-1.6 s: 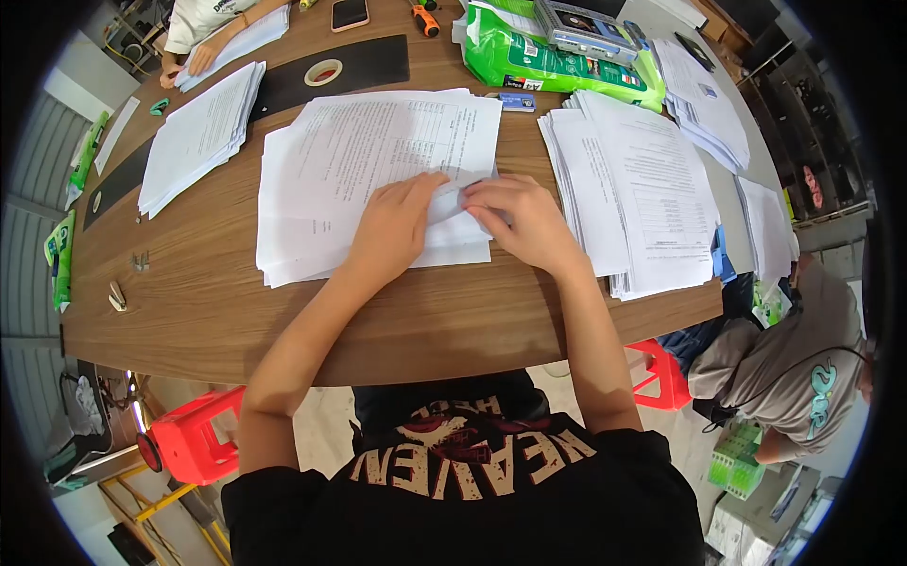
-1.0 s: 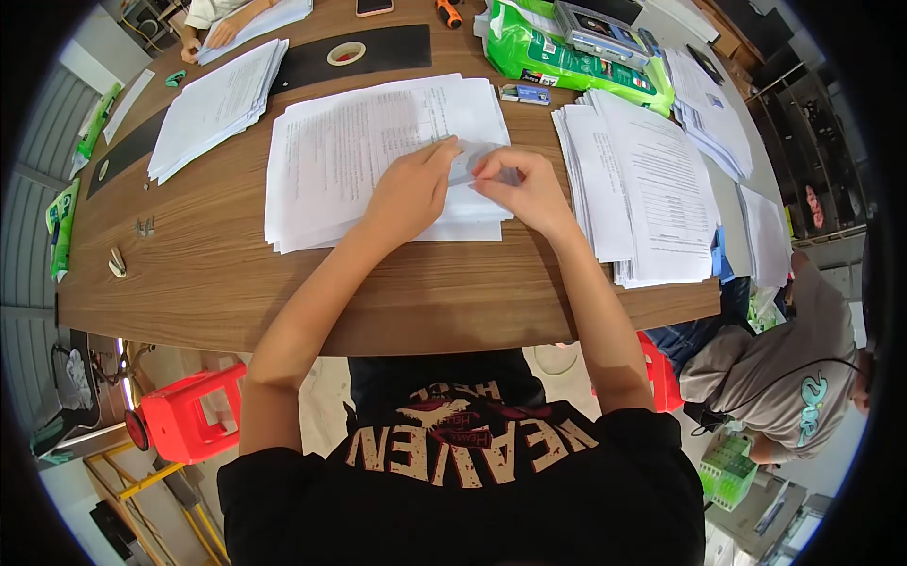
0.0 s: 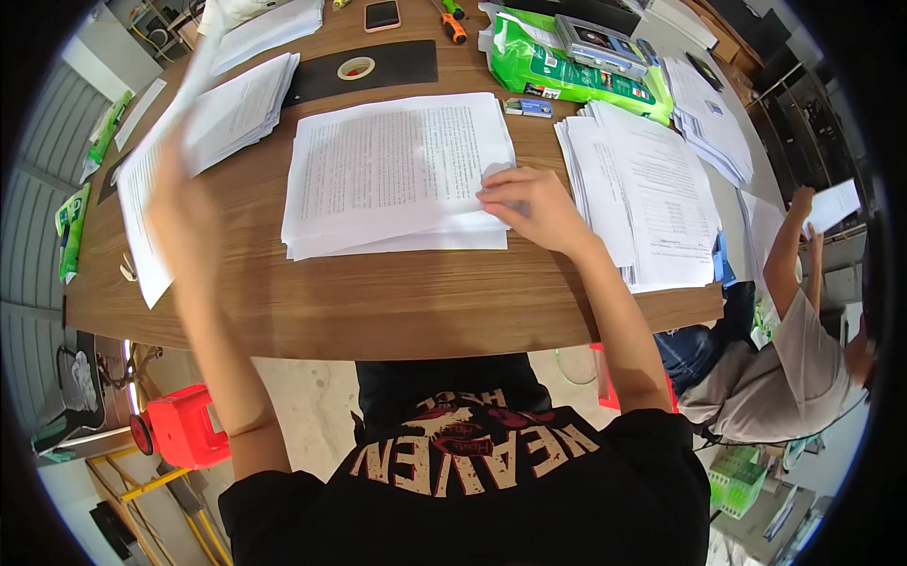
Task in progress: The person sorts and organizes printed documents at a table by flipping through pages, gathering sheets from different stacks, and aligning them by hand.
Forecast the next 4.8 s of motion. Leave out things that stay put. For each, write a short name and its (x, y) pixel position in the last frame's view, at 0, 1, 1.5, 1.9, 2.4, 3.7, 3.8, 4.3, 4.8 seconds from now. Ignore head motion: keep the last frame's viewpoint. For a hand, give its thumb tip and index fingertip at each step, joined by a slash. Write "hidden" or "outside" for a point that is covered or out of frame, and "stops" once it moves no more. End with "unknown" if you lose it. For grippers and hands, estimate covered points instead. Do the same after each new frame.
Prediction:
set of printed white sheets: (153, 170) (381, 167) (365, 167) (380, 148) (382, 151) (337, 155) (341, 149) (377, 168) (372, 168)
left hand: (184, 172)/(185, 127) (443, 186)/(449, 164) (449, 187)/(448, 162) (455, 194)/(449, 165) (469, 195)/(460, 160) (330, 187)/(343, 121) (363, 179)/(383, 125) (438, 202)/(455, 166) (439, 185)/(442, 160)
right hand: (492, 208)/(488, 199) (503, 215)/(496, 194) (482, 169)/(485, 163) (486, 167)/(490, 160) (475, 172)/(479, 167) (495, 210)/(487, 191) (496, 208)/(489, 193) (492, 200)/(496, 195) (446, 164)/(446, 159)

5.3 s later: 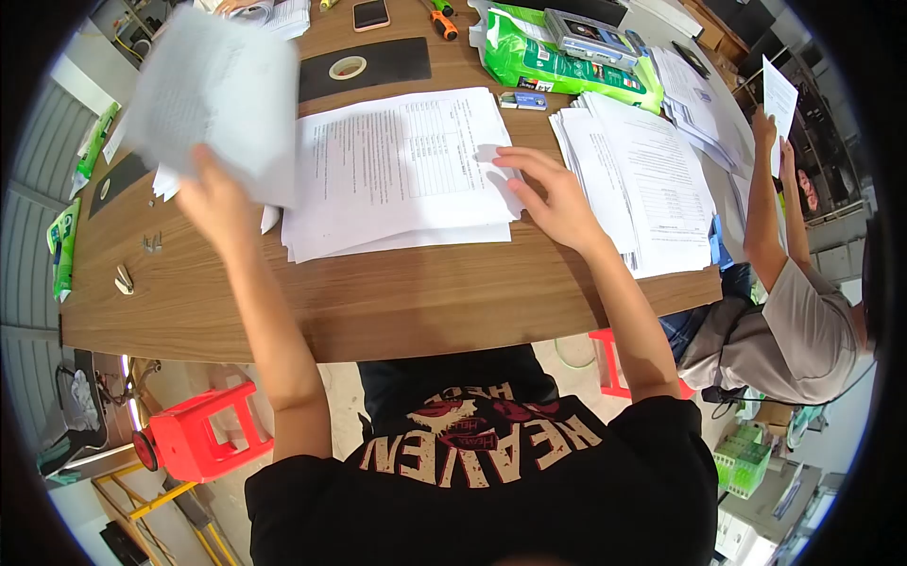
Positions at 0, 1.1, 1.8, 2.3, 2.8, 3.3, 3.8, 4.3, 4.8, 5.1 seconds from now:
set of printed white sheets: (220, 106) (405, 137) (392, 66) (390, 58) (412, 67) (403, 43) (397, 64) (471, 221) (496, 261) (571, 262)
left hand: (206, 147)/(209, 139) (335, 117)/(344, 106) (300, 71)/(312, 69) (315, 86)/(327, 72) (353, 131)/(358, 113) (349, 129)/(351, 121) (361, 164)/(357, 147) (354, 226)/(403, 194) (341, 232)/(349, 208) (411, 245)/(421, 208)
right hand: (515, 185)/(500, 162) (481, 119)/(473, 91) (476, 38)/(482, 25) (456, 39)/(462, 19) (452, 104)/(451, 83) (461, 112)/(455, 101) (459, 134)/(461, 103) (583, 207)/(548, 200) (605, 293)/(582, 270) (662, 287)/(645, 263)

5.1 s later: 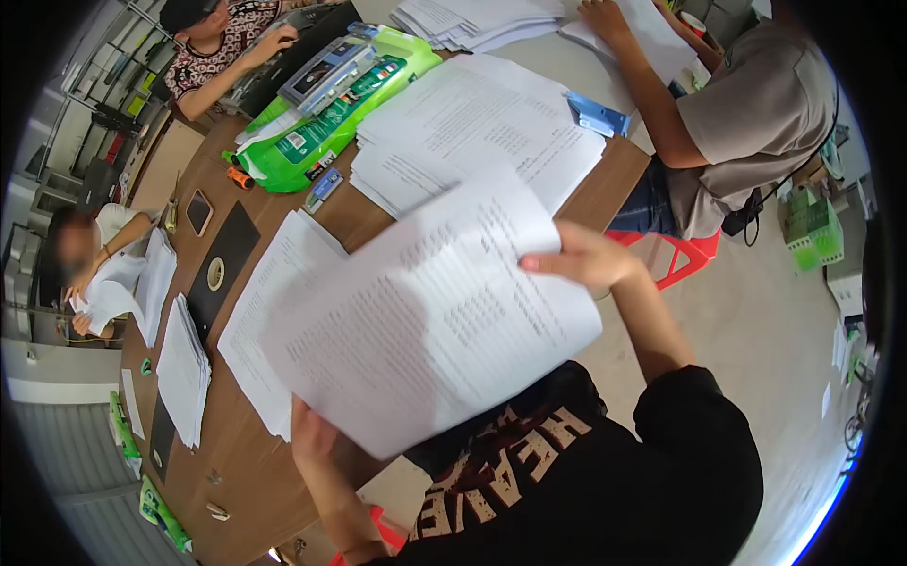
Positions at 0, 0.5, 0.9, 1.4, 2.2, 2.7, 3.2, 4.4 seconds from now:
set of printed white sheets: (432, 311) (428, 179) (447, 132) (465, 141) (455, 149) stops
set of printed white sheets: (276, 297) (276, 297) (276, 297) (276, 297) (276, 297) (276, 297) (284, 306) (281, 340)
left hand: (308, 408)/(309, 363) (352, 234)/(323, 213) (393, 156)/(364, 146) (415, 163)/(382, 146) (311, 272)/(269, 249) (335, 311)/(304, 286) (262, 335)/(252, 319) (326, 337)/(288, 311)
right hand: (521, 267)/(499, 248) (582, 97)/(568, 97) (622, 128)/(611, 109) (618, 122)/(615, 108) (631, 129)/(632, 112) (359, 301)/(337, 287) (264, 310)/(248, 265) (319, 299)/(308, 301)

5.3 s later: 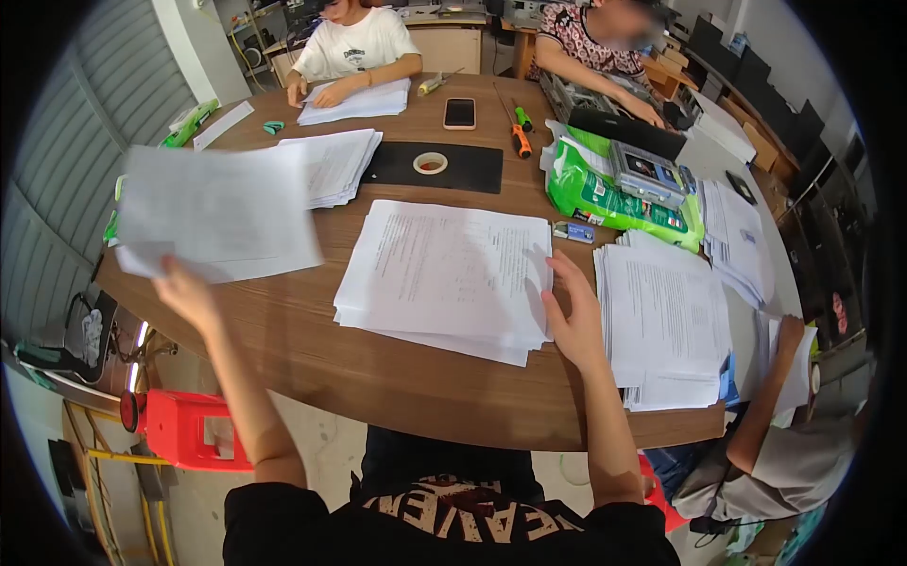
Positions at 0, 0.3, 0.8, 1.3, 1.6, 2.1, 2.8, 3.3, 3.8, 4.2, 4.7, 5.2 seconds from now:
set of printed white sheets: (220, 212) (313, 198) (443, 268) (394, 199) (175, 223) (445, 268) (260, 222) (453, 264) (452, 264) (243, 215) (382, 221) (433, 232)
left hand: (173, 250)/(173, 243) (336, 264)/(361, 218) (501, 310)/(509, 273) (372, 224)/(375, 223) (171, 240)/(169, 234) (479, 306)/(501, 271) (221, 236)/(225, 234) (477, 298)/(506, 264) (487, 297)/(489, 259) (205, 230)/(209, 223) (328, 258)/(333, 226) (431, 279)/(460, 247)
right hand: (547, 294)/(553, 259) (528, 318)/(522, 294) (531, 298)/(528, 295) (557, 284)/(556, 270) (530, 307)/(524, 281) (534, 298)/(531, 292) (535, 310)/(530, 281) (534, 307)/(533, 299) (551, 282)/(555, 268) (544, 297)/(543, 273) (529, 315)/(528, 288) (519, 316)/(517, 297)

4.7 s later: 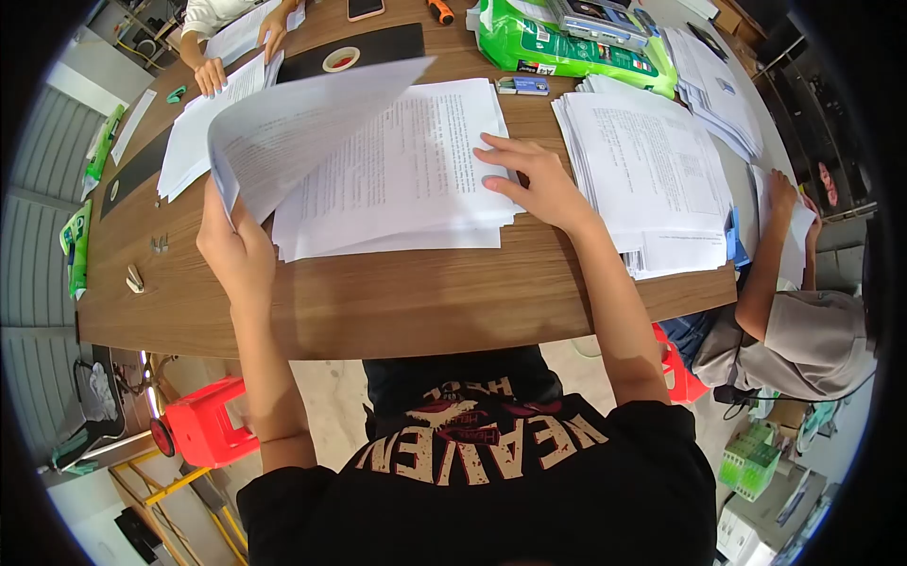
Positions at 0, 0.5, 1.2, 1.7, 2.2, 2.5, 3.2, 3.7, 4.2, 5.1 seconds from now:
set of printed white sheets: (291, 134) (355, 126) (369, 160) (366, 161) (351, 142) (241, 72) (370, 67) (382, 66) (374, 61) (485, 264)
left hand: (230, 200)/(224, 163) (358, 176)/(379, 128) (383, 187)/(404, 147) (391, 188)/(403, 146) (329, 171)/(341, 118) (154, 102)/(173, 101) (241, 72)/(265, 51) (280, 126)/(297, 107) (331, 145)/(333, 133) (392, 300)/(451, 282)
right hand: (490, 186)/(480, 156) (478, 190)/(470, 169) (505, 156)/(505, 154) (468, 169)/(462, 164) (499, 124)/(505, 108) (551, 98)/(570, 53) (452, 64)/(452, 8) (449, 92)/(446, 71) (444, 117)/(438, 97) (566, 319)/(549, 300)

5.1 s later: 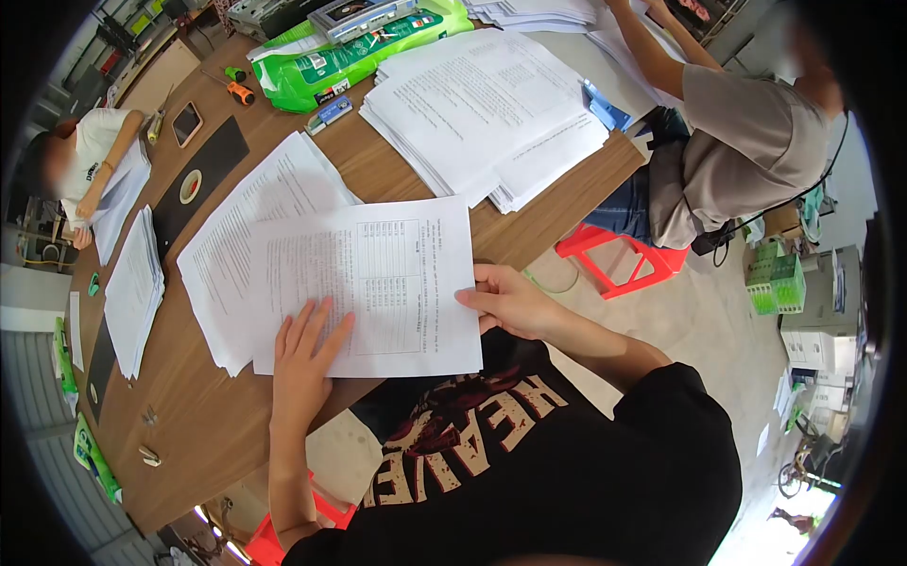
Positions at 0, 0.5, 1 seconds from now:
set of printed white sheets: (366, 287) (500, 88) (511, 100)
left hand: (315, 360)/(345, 320) (288, 308)/(267, 275) (408, 241)/(421, 215)
right hand: (458, 290)/(439, 282) (577, 154)/(566, 149) (586, 149)/(573, 155)

